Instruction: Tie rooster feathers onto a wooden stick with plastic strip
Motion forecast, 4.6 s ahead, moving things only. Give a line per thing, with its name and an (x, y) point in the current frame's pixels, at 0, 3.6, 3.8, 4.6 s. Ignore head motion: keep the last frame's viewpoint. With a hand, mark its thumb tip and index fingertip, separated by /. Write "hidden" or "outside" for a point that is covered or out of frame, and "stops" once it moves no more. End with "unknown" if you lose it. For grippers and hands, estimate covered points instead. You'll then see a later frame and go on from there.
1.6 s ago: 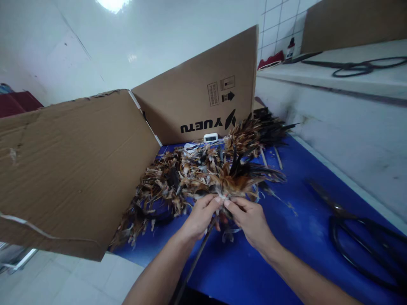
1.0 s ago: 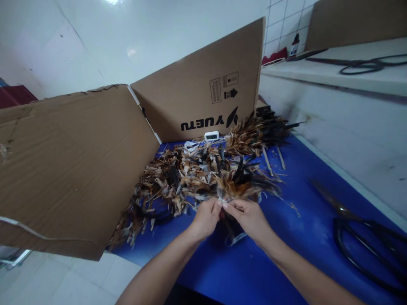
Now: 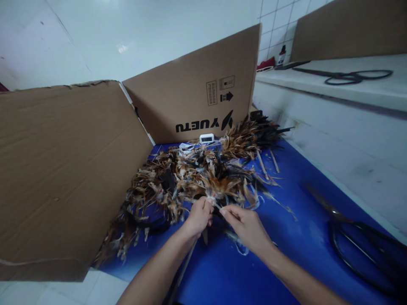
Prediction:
wooden stick with tied feathers: (218, 193) hidden (202, 199) (202, 197)
thin plastic strip: (238, 243) hidden (237, 206) (256, 197)
small tuft of rooster feathers: hidden (118, 238) (143, 210) (198, 202)
right hand: (224, 210)/(221, 218) (121, 232)/(120, 236) (146, 207)/(147, 207) (200, 200)/(200, 204)

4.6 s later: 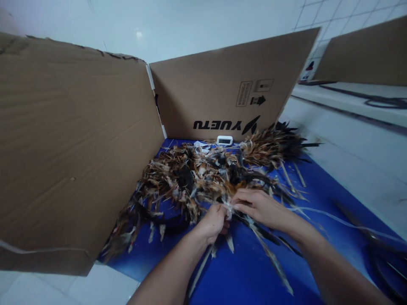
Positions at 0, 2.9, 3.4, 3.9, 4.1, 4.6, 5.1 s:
wooden stick with tied feathers: (233, 200) hidden hidden (233, 209) (234, 208) (238, 209) (239, 213)
small tuft of rooster feathers: hidden (131, 225) (144, 213) (182, 190) (222, 203) (231, 205) (231, 205)
right hand: (235, 203)/(233, 208) (136, 229)/(137, 229) (147, 215)/(145, 211) (184, 191)/(185, 193) (222, 200)/(221, 205) (233, 206)/(235, 210) (237, 207)/(235, 211)

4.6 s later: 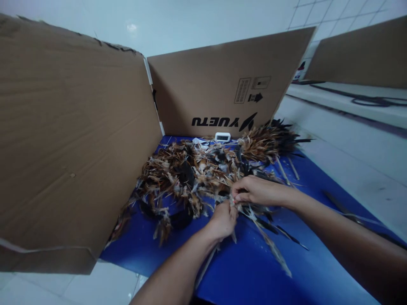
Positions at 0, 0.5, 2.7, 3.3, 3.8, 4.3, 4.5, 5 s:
wooden stick with tied feathers: (239, 202) (241, 205) hidden (234, 202) (236, 198) (244, 199) (247, 201) (248, 202)
thin plastic strip: hidden hidden hidden (285, 187) (306, 201) (317, 200) (319, 200) (320, 199)
golden-brown tuft of rooster feathers: hidden hidden (148, 192) (231, 182) (252, 198) (258, 203) stops
right hand: (236, 198)/(238, 202) (239, 199)/(238, 204) (152, 199)/(155, 199) (226, 188)/(232, 191) (254, 206)/(257, 211) (255, 212)/(250, 205) (253, 210)/(248, 202) (252, 210)/(246, 203)

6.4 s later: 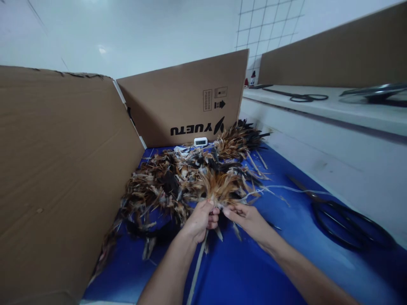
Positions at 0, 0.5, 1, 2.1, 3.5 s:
thin plastic strip: (275, 186) (274, 187) hidden (280, 187) (284, 185)
right hand: (224, 210)/(225, 212) (223, 207)/(225, 216) (224, 206)/(224, 217) (222, 203)/(228, 215) (226, 202)/(226, 218)

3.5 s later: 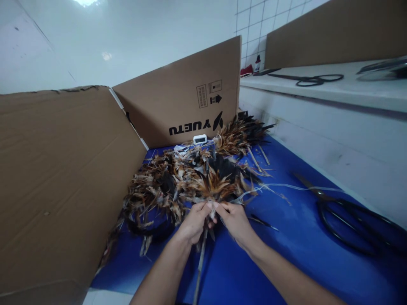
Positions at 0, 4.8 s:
wooden stick with tied feathers: (214, 195) (204, 200)
thin plastic strip: (273, 185) (239, 212)
left hand: (214, 201)/(218, 210) (208, 204)/(208, 210)
right hand: (215, 202)/(215, 218) (189, 199)/(193, 200)

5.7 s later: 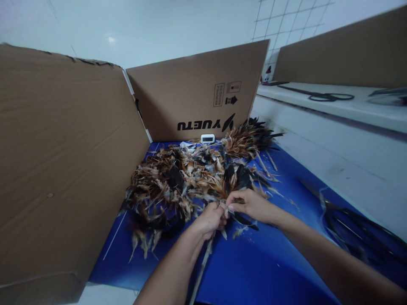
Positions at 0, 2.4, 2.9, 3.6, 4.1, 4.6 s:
thin plastic strip: (245, 225) hidden hidden (248, 219) (279, 220) (282, 221)
brown tuft of rooster feathers: (142, 241) (142, 241) (140, 237) (232, 188) (231, 197) (232, 198)
right hand: (230, 206)/(229, 209) (162, 217)/(161, 223) (139, 237)/(141, 241) (224, 194)/(225, 191) (221, 201)/(223, 197) (224, 201)/(226, 197)

